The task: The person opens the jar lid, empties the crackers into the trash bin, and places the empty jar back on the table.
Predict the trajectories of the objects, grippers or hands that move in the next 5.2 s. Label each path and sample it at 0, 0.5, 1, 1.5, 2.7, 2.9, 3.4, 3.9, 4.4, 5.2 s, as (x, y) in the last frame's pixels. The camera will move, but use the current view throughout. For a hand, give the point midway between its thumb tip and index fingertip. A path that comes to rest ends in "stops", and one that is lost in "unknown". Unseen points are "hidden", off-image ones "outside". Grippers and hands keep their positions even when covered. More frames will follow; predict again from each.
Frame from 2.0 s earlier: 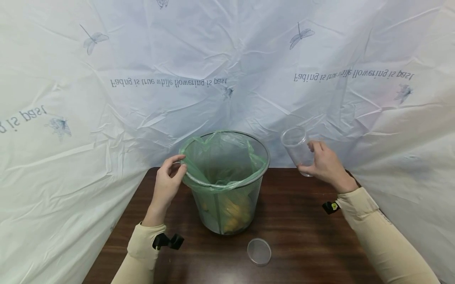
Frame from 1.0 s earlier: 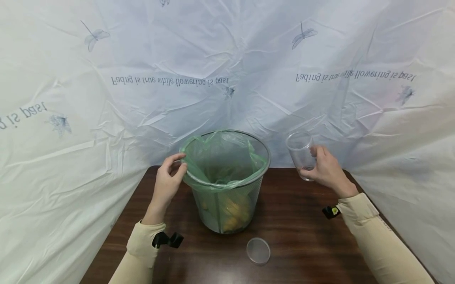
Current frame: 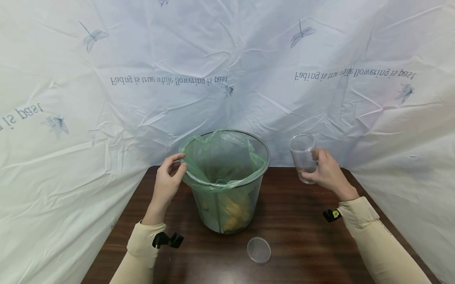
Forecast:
clear plastic jar: (304, 159) (305, 161) (306, 163) (307, 165) (306, 170) (306, 171) (306, 171) (305, 174) (306, 175) (308, 179)
right hand: (311, 165) (311, 167) (311, 169) (310, 170) (309, 175) (309, 176) (309, 177) (308, 180) (307, 182) (310, 185)

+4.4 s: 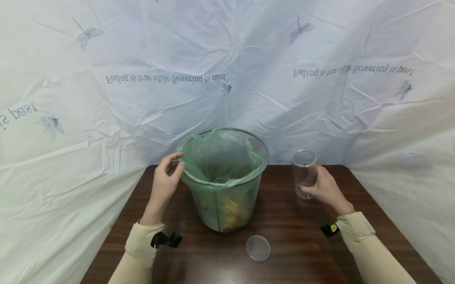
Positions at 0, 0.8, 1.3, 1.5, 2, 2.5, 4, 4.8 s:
clear plastic jar: (305, 174) (308, 177) (308, 179) (308, 179) (308, 180) (308, 182) (308, 185) (309, 188)
right hand: (307, 180) (310, 184) (310, 185) (310, 186) (310, 186) (310, 187) (311, 191) (311, 192)

